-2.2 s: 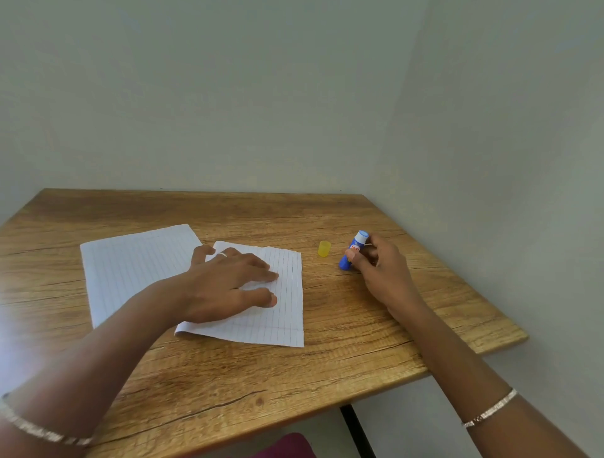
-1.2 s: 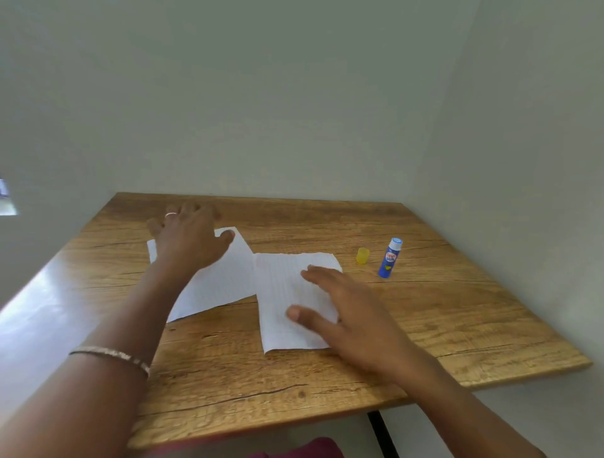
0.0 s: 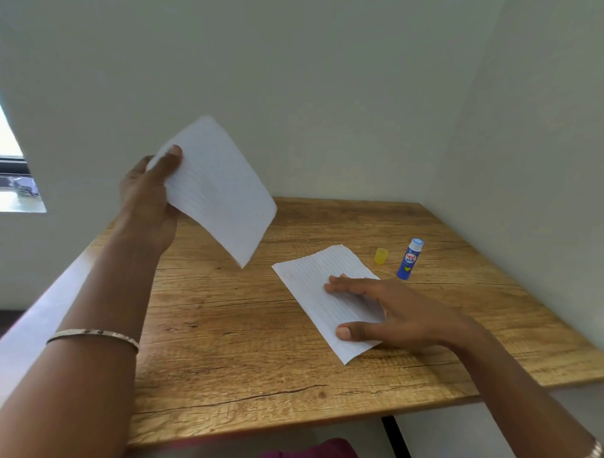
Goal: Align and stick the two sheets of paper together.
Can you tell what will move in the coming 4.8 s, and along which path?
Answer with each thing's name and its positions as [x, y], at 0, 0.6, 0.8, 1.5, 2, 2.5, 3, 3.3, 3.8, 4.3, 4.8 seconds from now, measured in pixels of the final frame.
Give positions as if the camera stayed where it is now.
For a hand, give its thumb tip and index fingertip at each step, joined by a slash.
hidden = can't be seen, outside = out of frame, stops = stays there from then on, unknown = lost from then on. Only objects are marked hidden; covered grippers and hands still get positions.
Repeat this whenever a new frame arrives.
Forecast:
lined paper sheet: [335, 297] [350, 346] stops
lined paper sheet: [219, 189] [317, 232] [336, 250] [351, 277] [348, 285] [347, 285] [348, 286] [348, 287] [348, 288] [350, 294] [349, 288]
left hand: [184, 153]/[184, 160] [278, 184]/[295, 187] [294, 208]/[295, 212] [272, 252]/[272, 256] [273, 263]/[271, 260] [272, 266]/[271, 261] [274, 269]/[272, 260] [278, 272]/[274, 261] [280, 274]/[280, 266] [300, 277]/[286, 269] [305, 281]/[288, 266]
right hand: [339, 333]/[324, 285] [360, 205]/[332, 218] [359, 232]/[358, 235] [370, 261]/[379, 264] [366, 266]/[375, 268] [364, 266]/[373, 268] [365, 268]/[374, 267] [365, 269]/[374, 267] [364, 270]/[371, 267] [364, 268]/[371, 265] [375, 257]/[376, 254]

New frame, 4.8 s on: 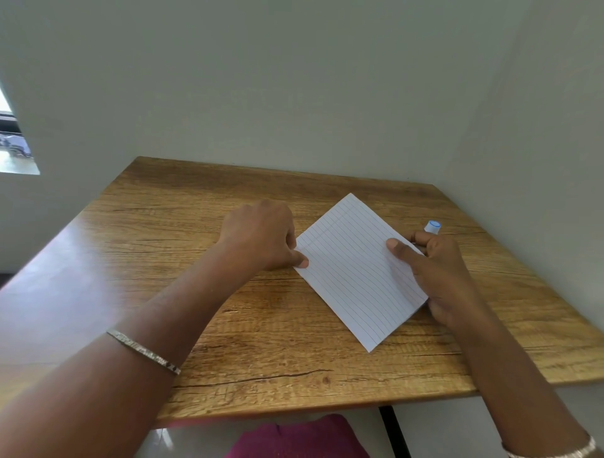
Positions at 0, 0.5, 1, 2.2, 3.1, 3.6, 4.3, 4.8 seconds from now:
lined paper sheet: [359, 269] [367, 268] [365, 280] [366, 274] [359, 265] [364, 279] [357, 273] [352, 270]
left hand: [311, 259]/[293, 242] [309, 260]/[312, 248] [323, 282]/[314, 253] [330, 281]/[316, 252] [323, 274]/[315, 252] [317, 268]/[317, 252] [351, 324]/[346, 300] [346, 323]/[345, 303]
right hand: [388, 237]/[388, 234] [397, 234]/[416, 203] [408, 292]/[424, 249] [420, 282]/[417, 274] [351, 303]/[323, 294] [395, 353]/[366, 343] [388, 343]/[358, 325] [442, 298]/[416, 287]

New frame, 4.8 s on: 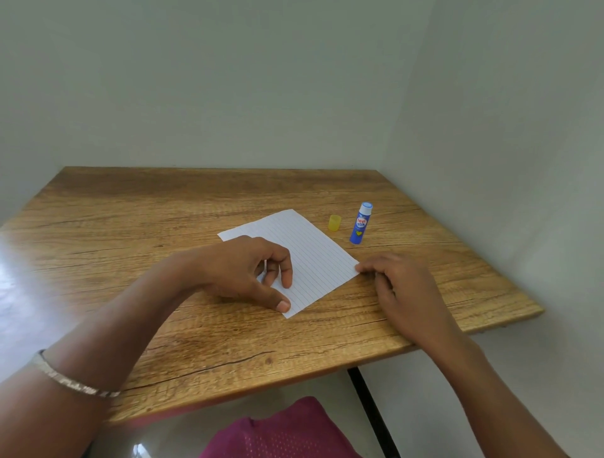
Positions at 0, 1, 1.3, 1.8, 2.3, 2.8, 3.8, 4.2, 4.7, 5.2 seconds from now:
lined paper sheet: hidden hidden hidden hidden hidden hidden hidden hidden [280, 256] [268, 191]
lined paper sheet: [294, 257] [285, 277] [288, 269] [286, 281] [286, 285] [294, 284] [288, 284] [274, 315] [272, 246] [268, 191]
left hand: [289, 306]/[288, 288] [233, 245]/[228, 233] [232, 245]/[238, 231] [258, 243]/[266, 226] [262, 233]/[276, 215] [281, 247]/[281, 219] [274, 244]/[268, 208] [267, 226]/[262, 211] [245, 194]/[252, 194] [212, 150]/[216, 146]
right hand: [378, 272]/[357, 265] [245, 241]/[230, 237] [287, 222]/[275, 227] [272, 232]/[267, 228] [283, 237]/[279, 233] [290, 247]/[292, 244] [291, 410]/[289, 307] [303, 374]/[304, 358] [311, 253]/[313, 251] [298, 109]/[297, 112]

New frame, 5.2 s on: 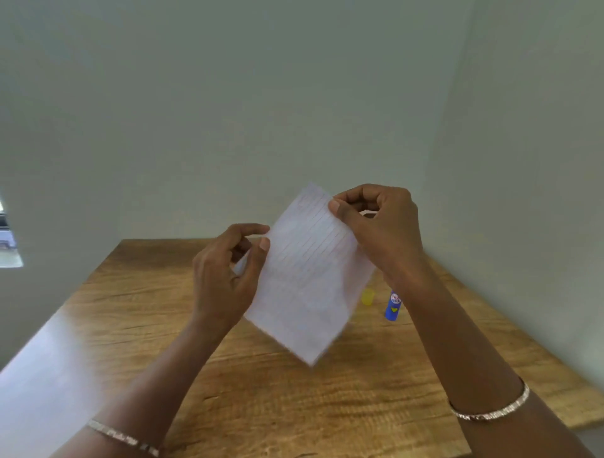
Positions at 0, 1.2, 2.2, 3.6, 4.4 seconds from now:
lined paper sheet: [307, 274] [298, 361] [284, 344] [288, 321] [297, 328]
lined paper sheet: [307, 274] [298, 361] [284, 344] [288, 321] [297, 328]
left hand: [258, 238]/[262, 233] [277, 271]/[280, 278] [272, 271]/[271, 283] [253, 257]/[260, 270] [264, 262]/[266, 254]
right hand: [335, 202]/[334, 204] [289, 286]/[299, 291] [296, 281]/[297, 283] [316, 254]/[317, 256] [316, 258]/[317, 261]

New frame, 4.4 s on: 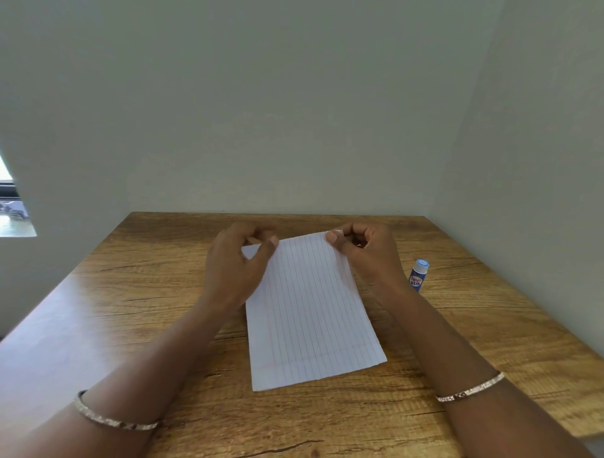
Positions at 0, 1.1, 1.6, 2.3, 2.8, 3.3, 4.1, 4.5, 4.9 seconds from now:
lined paper sheet: [307, 307] [309, 331] [304, 323] [296, 294] [298, 289] [292, 278] [278, 302] [276, 297] [272, 293]
lined paper sheet: [307, 307] [309, 331] [304, 323] [296, 294] [298, 289] [292, 278] [278, 302] [276, 297] [272, 293]
left hand: [272, 236]/[275, 228] [293, 242]/[290, 254] [281, 238]/[277, 254] [261, 225]/[262, 235] [255, 225]/[255, 240] [242, 218]/[243, 228] [294, 240]/[293, 243] [277, 229]/[276, 229] [264, 226]/[266, 225]
right hand: [329, 234]/[330, 237] [303, 255]/[306, 259] [306, 257]/[309, 268] [319, 252]/[323, 258] [329, 248]/[332, 250] [337, 241]/[339, 246] [315, 239]/[309, 242] [310, 246]/[315, 252] [309, 250]/[313, 252]

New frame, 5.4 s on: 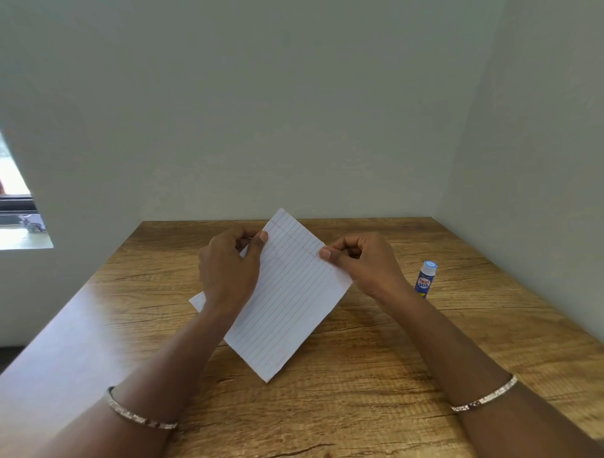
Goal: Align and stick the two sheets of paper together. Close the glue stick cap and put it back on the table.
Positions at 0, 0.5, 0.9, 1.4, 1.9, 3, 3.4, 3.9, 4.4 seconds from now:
blue glue stick: [425, 280] [425, 280] [425, 280] [425, 280] [425, 280] [425, 280] [414, 255] [336, 265] [313, 264]
lined paper sheet: [277, 294] [276, 284] [282, 276] [281, 271] [279, 280] [292, 303] stops
lined paper sheet: [277, 294] [276, 284] [282, 276] [281, 271] [279, 280] [292, 303] stops
left hand: [260, 229]/[259, 230] [244, 225]/[243, 226] [240, 227]/[238, 225] [237, 228]/[237, 233] [238, 242]/[233, 246] [291, 261]/[292, 258] [303, 259]/[304, 261] [316, 254]/[326, 244] [314, 252]/[323, 255]
right hand: [321, 252]/[323, 256] [330, 246]/[332, 252] [318, 256]/[320, 246] [314, 276]/[320, 248] [314, 307]/[316, 259] [416, 268]/[425, 242] [400, 253]/[400, 248] [327, 269]/[322, 260] [329, 264]/[314, 282]

